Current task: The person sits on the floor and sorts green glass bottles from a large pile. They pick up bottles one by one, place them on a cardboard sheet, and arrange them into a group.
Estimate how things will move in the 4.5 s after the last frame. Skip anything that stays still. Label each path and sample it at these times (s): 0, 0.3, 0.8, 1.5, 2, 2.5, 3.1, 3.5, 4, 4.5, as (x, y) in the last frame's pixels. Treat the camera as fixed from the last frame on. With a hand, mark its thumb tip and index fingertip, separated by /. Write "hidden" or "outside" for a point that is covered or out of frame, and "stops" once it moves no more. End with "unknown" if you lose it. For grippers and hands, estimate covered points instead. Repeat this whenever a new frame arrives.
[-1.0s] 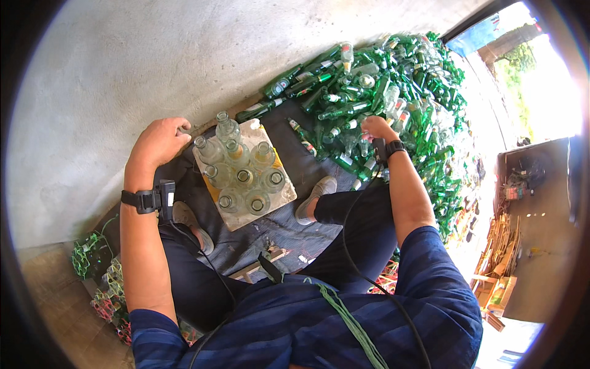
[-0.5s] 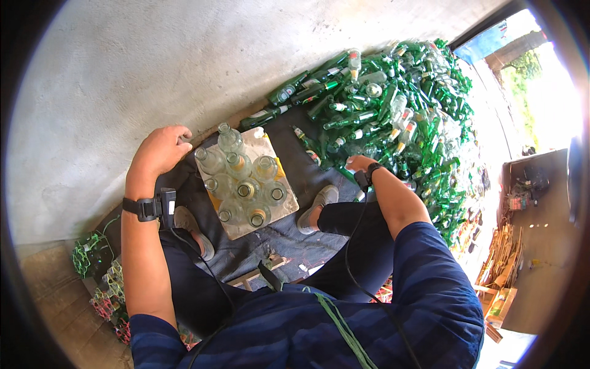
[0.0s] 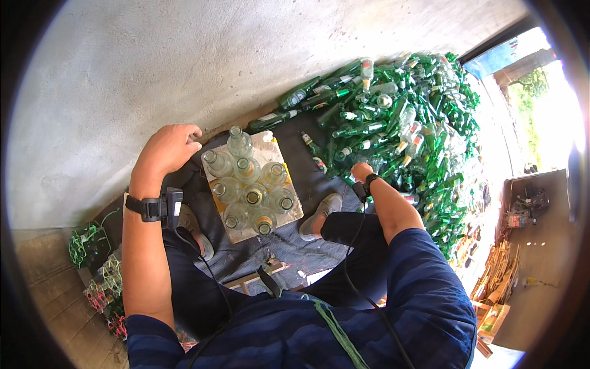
clear glass bottle: (345, 164) (339, 166) (351, 163) (308, 140) (267, 145) (264, 150) (263, 149) (267, 151) stops
left hand: (196, 147)/(195, 137) (190, 148)/(190, 139) (189, 148)/(190, 137) (197, 149)/(196, 138) (195, 148)/(199, 142) (194, 151)/(197, 143) (194, 155)/(195, 144) (194, 157)/(195, 145) (182, 158)/(184, 148) (183, 161)/(186, 153)
right hand: (354, 183)/(355, 176) (348, 167)/(349, 168) (368, 153)/(365, 151) (337, 124)/(331, 120) (282, 120)/(281, 119) (264, 137)/(266, 132) (268, 150)/(268, 129) (293, 139)/(298, 118) (419, 210)/(413, 204) (372, 273)/(370, 280)

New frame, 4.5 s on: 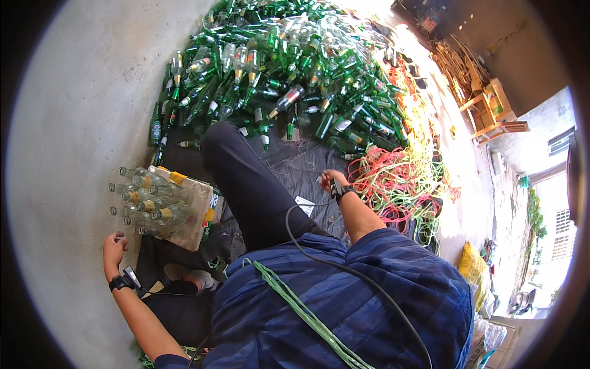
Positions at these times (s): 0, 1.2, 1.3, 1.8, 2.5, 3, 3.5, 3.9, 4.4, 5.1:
red plastic string: (361, 177) (340, 196) (341, 195) (346, 193) (321, 154) (285, 148) (277, 179) (228, 147) (233, 129) (251, 148)
left hand: (123, 240)/(122, 234) (134, 269)/(133, 267) (136, 270)/(135, 267) (147, 266)/(147, 264) (107, 264)/(106, 262) (101, 257)/(98, 254) (166, 189)/(148, 150) (150, 159)/(164, 158) (71, 176)/(85, 170) (123, 173)/(138, 164)
right hand: (323, 170)/(328, 176) (328, 211)/(327, 209) (329, 211)/(328, 209) (327, 206)/(329, 207) (312, 102)/(310, 100) (307, 78)/(297, 68) (231, 142)/(212, 134) (266, 146)/(250, 134) (327, 121)/(332, 122) (331, 40)/(325, 28)

